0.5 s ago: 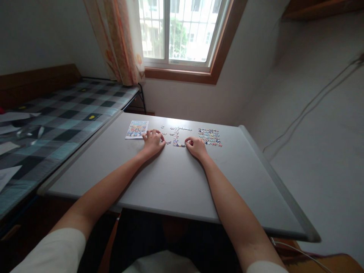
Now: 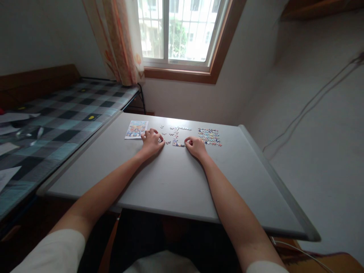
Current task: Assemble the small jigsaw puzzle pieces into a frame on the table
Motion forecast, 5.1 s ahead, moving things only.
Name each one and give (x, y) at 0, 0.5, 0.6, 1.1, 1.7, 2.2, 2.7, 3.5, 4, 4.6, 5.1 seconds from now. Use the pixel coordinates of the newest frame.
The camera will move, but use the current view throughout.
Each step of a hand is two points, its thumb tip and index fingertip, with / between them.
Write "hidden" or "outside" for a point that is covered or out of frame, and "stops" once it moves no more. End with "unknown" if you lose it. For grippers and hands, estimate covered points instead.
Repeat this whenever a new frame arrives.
small jigsaw puzzle piece: hidden (167, 139) (170, 140) (175, 141) (186, 138) (177, 141) (185, 139) (186, 145) stops
left hand: (165, 141)/(162, 141) (168, 141)/(169, 138) (170, 141)/(172, 141) (176, 143)/(172, 143) (177, 144)/(173, 145) (177, 144)/(174, 145) (179, 150)/(182, 145) stops
right hand: (186, 142)/(185, 143) (187, 143)/(185, 143) (187, 142)/(184, 142) (180, 141)/(177, 142) (186, 137)/(184, 140) (177, 140)/(176, 142) (184, 138)/(184, 139) (187, 145)/(185, 145) stops

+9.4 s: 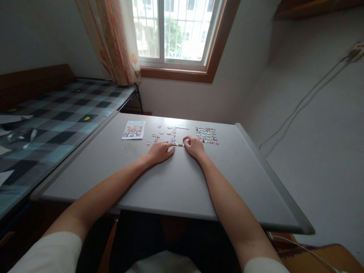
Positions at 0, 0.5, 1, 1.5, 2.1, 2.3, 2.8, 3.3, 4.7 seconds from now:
small jigsaw puzzle piece: hidden (165, 142) (165, 142) (167, 141) (172, 140) (172, 141) (187, 142) (186, 144) (189, 146)
left hand: (173, 149)/(174, 145) (166, 143)/(164, 140) (166, 143)/(164, 142) (166, 143)/(168, 139) (173, 142)/(171, 142) (173, 143)/(171, 142) (177, 155)/(180, 147) (177, 155)/(181, 148) (176, 152)/(179, 148)
right hand: (185, 142)/(183, 141) (185, 142)/(183, 141) (186, 142)/(183, 141) (186, 142)/(183, 141) (172, 144)/(170, 142) (173, 142)/(173, 142) (187, 143)/(186, 143) (187, 146)/(186, 145) (189, 139)/(189, 142)

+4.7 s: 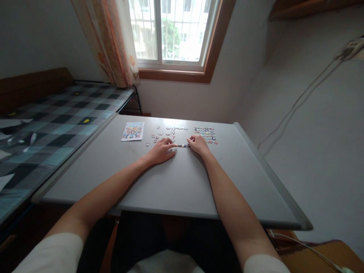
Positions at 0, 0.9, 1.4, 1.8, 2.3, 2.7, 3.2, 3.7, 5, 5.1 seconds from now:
left hand: (175, 153)/(178, 148) (174, 152)/(176, 150) (174, 151)/(176, 150) (174, 151)/(175, 151) (174, 152)/(175, 151) (173, 152)/(174, 152) (169, 154)/(165, 159) (170, 156)/(165, 161) (172, 152)/(166, 159) (171, 151)/(165, 159)
right hand: (188, 139)/(188, 142) (186, 142)/(187, 143) (207, 133)/(204, 131) (201, 137)/(197, 135) (199, 142)/(195, 140) (199, 142)/(195, 139) (199, 145)/(194, 147) (198, 149)/(195, 154) (201, 140)/(201, 135) (202, 140)/(201, 135)

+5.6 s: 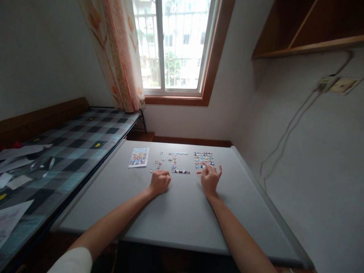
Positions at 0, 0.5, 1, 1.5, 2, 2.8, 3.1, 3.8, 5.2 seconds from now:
left hand: (169, 176)/(166, 183) (169, 174)/(163, 182) (160, 172)/(152, 177) (156, 170)/(148, 178) (157, 171)/(149, 178) (163, 171)/(155, 178) (161, 168)/(153, 175) (161, 168)/(161, 163) (166, 168)/(164, 167)
right hand: (205, 168)/(201, 161) (198, 169)/(199, 166) (208, 168)/(215, 176) (214, 169)/(219, 177) (213, 168)/(218, 177) (213, 166)/(216, 177) (213, 166)/(215, 176) (208, 166)/(212, 176) (193, 159)/(193, 168)

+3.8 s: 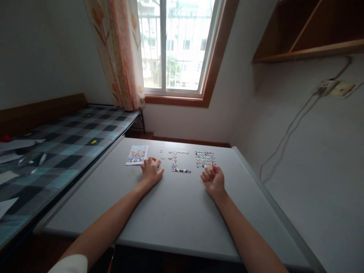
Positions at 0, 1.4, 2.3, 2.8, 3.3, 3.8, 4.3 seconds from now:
small jigsaw puzzle piece: hidden (162, 163) (166, 167) (173, 169) (181, 165) (189, 166) (189, 169)
left hand: (161, 167)/(160, 162) (166, 167)/(164, 166) (166, 169)/(164, 167) (173, 170)/(172, 170) (175, 173)/(175, 168) (178, 184)/(181, 175) (178, 184)/(181, 176)
right hand: (211, 165)/(215, 176) (195, 157)/(194, 167) (190, 160)/(186, 164) (177, 167)/(175, 165) (182, 164)/(181, 164) (189, 166)/(187, 165) (189, 168)/(187, 167)

